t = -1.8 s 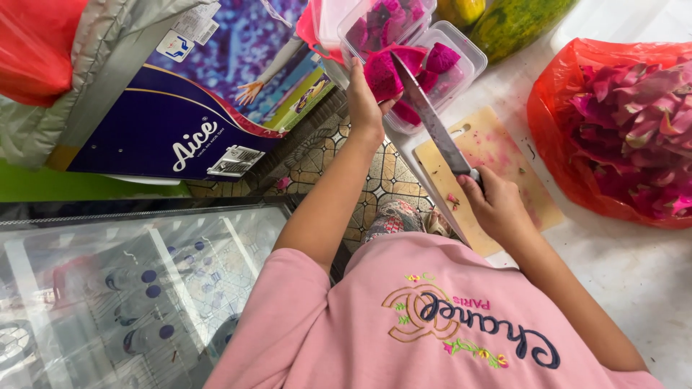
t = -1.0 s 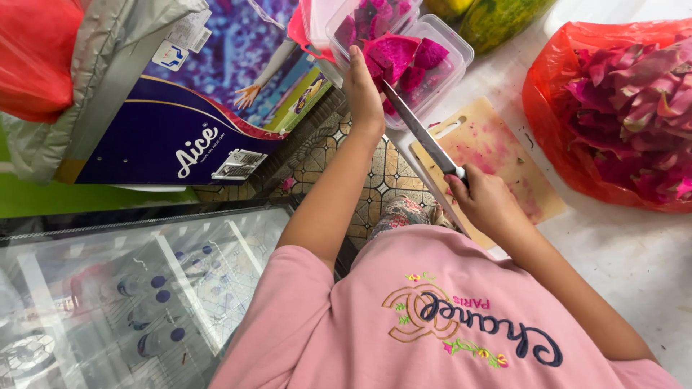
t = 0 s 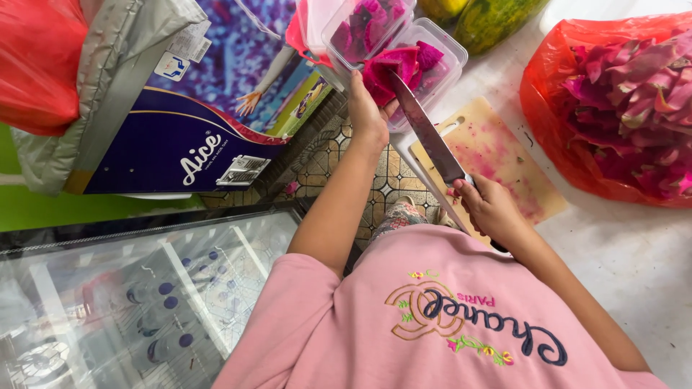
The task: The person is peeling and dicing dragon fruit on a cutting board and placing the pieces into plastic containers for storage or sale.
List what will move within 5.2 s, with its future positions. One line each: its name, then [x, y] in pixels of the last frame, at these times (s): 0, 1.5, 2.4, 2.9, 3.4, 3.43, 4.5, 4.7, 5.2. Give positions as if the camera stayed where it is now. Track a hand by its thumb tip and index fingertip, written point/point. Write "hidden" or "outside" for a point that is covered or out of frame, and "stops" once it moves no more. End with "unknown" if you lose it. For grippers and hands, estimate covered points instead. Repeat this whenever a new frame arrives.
kitchen knife with black handle: [443, 158] [441, 156] [476, 156] [501, 201] [492, 205] stops
dragon fruit wedge with skin: [389, 73] [374, 71] [364, 59] outside outside outside hidden hidden hidden
pink dragon fruit: hidden hidden hidden outside outside outside outside outside [590, 216]
left hand: [353, 72]/[370, 70] [348, 76]/[357, 72] [347, 71]/[355, 70] [678, 87]/[650, 80] outside outside outside outside [568, 201]/[549, 167]
right hand: [458, 179]/[460, 199] [459, 189]/[480, 191] [486, 195]/[503, 213] [506, 224]/[524, 215] outside outside outside outside [584, 221]/[626, 213]

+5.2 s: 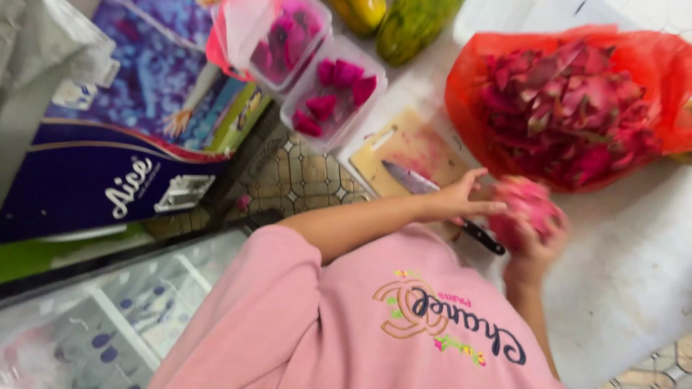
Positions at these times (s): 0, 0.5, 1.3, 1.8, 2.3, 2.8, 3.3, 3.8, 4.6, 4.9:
kitchen knife with black handle: [432, 192] [443, 200] [458, 205] [463, 207] [465, 186] [453, 197] [453, 189] [426, 185] [426, 179] [429, 186]
pink dragon fruit: [523, 213] [382, 177] [427, 172] [431, 171] [440, 168] [443, 168] [427, 159] [419, 167] [408, 167] [392, 169]
left hand: [502, 205]/[485, 169] [382, 168]/[365, 165] [423, 177]/[396, 162] [433, 179]/[400, 158] [448, 179]/[409, 161] [446, 171]/[406, 160] [422, 153]/[401, 152] [401, 152]/[392, 151] [384, 153]/[381, 162] [376, 154]/[375, 150]
right hand: [518, 221]/[553, 209] [463, 233]/[463, 205] [468, 251]/[476, 244] [477, 248]/[492, 241] [458, 232]/[475, 224] [443, 218]/[459, 209] [456, 215]/[472, 209] [431, 221]/[441, 217] [437, 218]/[446, 214] [438, 222]/[449, 220]

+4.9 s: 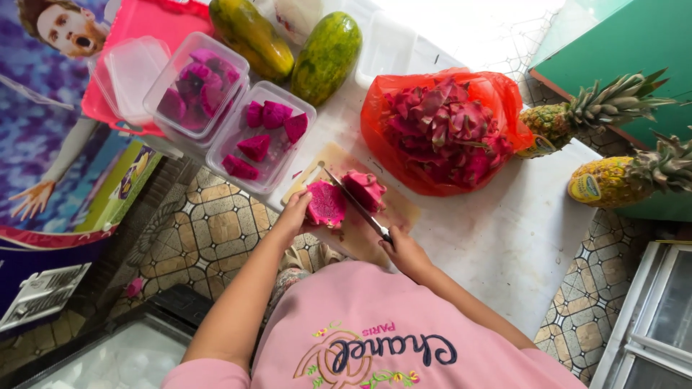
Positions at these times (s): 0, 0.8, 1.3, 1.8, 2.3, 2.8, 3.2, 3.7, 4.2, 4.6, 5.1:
kitchen knife with black handle: [364, 213] [344, 211] [350, 210] [335, 203] [371, 228] [368, 235] [368, 235] [368, 235] [368, 235] [368, 235] [357, 221]
pink dragon fruit: [325, 204] [325, 191] [325, 192] [327, 194] [336, 214] [367, 196] [369, 202] [367, 203] [364, 205] [352, 215] [273, 180]
left hand: [310, 192]/[306, 190] [306, 197]/[300, 182] [310, 197]/[304, 183] [307, 204]/[302, 188] [313, 216]/[307, 200] [349, 203]/[336, 181] [340, 181]/[357, 182] [319, 188]/[355, 189] [319, 186]/[354, 188] [308, 186]/[349, 201] [209, 181]/[269, 168]
right hand: [381, 243]/[389, 239] [380, 240]/[394, 240] [381, 241]/[387, 236] [354, 230]/[362, 226] [377, 238]/[383, 225] [405, 205]/[389, 186] [409, 196]/[395, 179] [411, 199]/[395, 181] [396, 202]/[391, 184] [384, 206]/[380, 192] [394, 254]/[389, 218]

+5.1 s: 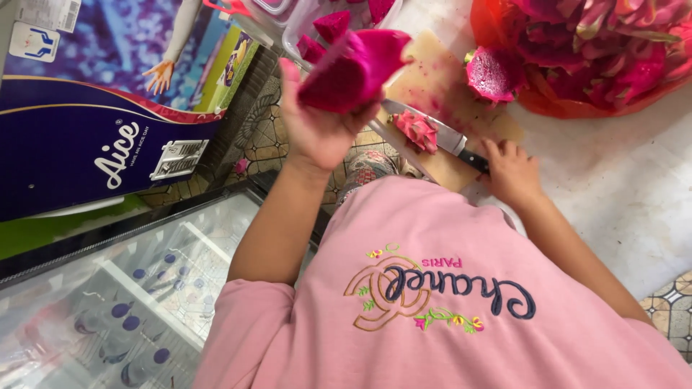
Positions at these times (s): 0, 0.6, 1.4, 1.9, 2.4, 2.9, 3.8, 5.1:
kitchen knife with black handle: [443, 136] [493, 118] [389, 89] [391, 95] [381, 92] [383, 102] [382, 95] [376, 106]
pink dragon fruit: [351, 71] [306, 57] [299, 31] [295, 35] [296, 28] [310, 29] [312, 18] [298, 12]
left hand: [285, 65]/[349, 56] [237, 64]/[297, 47] [244, 34]/[268, 17] [240, 29]/[270, 13] [241, 25]/[252, 11] [251, 24]/[289, 21] [254, 29]/[270, 9] [243, 38]/[255, 14]
right hand: [479, 181]/[485, 139] [501, 172]/[511, 156] [441, 142]/[440, 112] [433, 136]/[422, 117] [429, 142]/[429, 114] [417, 142]/[415, 120] [430, 147]/[429, 121] [432, 160]/[426, 126]

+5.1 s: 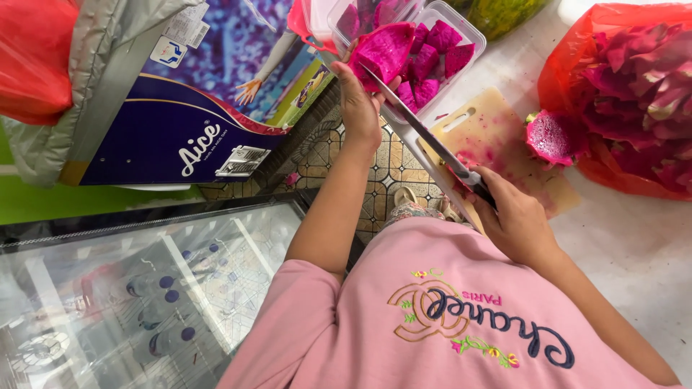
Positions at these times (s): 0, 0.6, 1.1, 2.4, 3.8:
kitchen knife with black handle: [432, 143] [436, 150] [445, 152] [530, 204] [545, 198]
pink dragon fruit: [381, 56] [379, 53] [376, 53] [469, 59] outside
left hand: [334, 71]/[344, 53] [335, 70]/[340, 55] [362, 69]/[357, 51] [432, 38]/[455, 29] [437, 172]/[434, 163]
right hand: [477, 201]/[477, 168] [478, 205]/[479, 173] [482, 206]/[484, 169] [544, 250]/[555, 228] outside

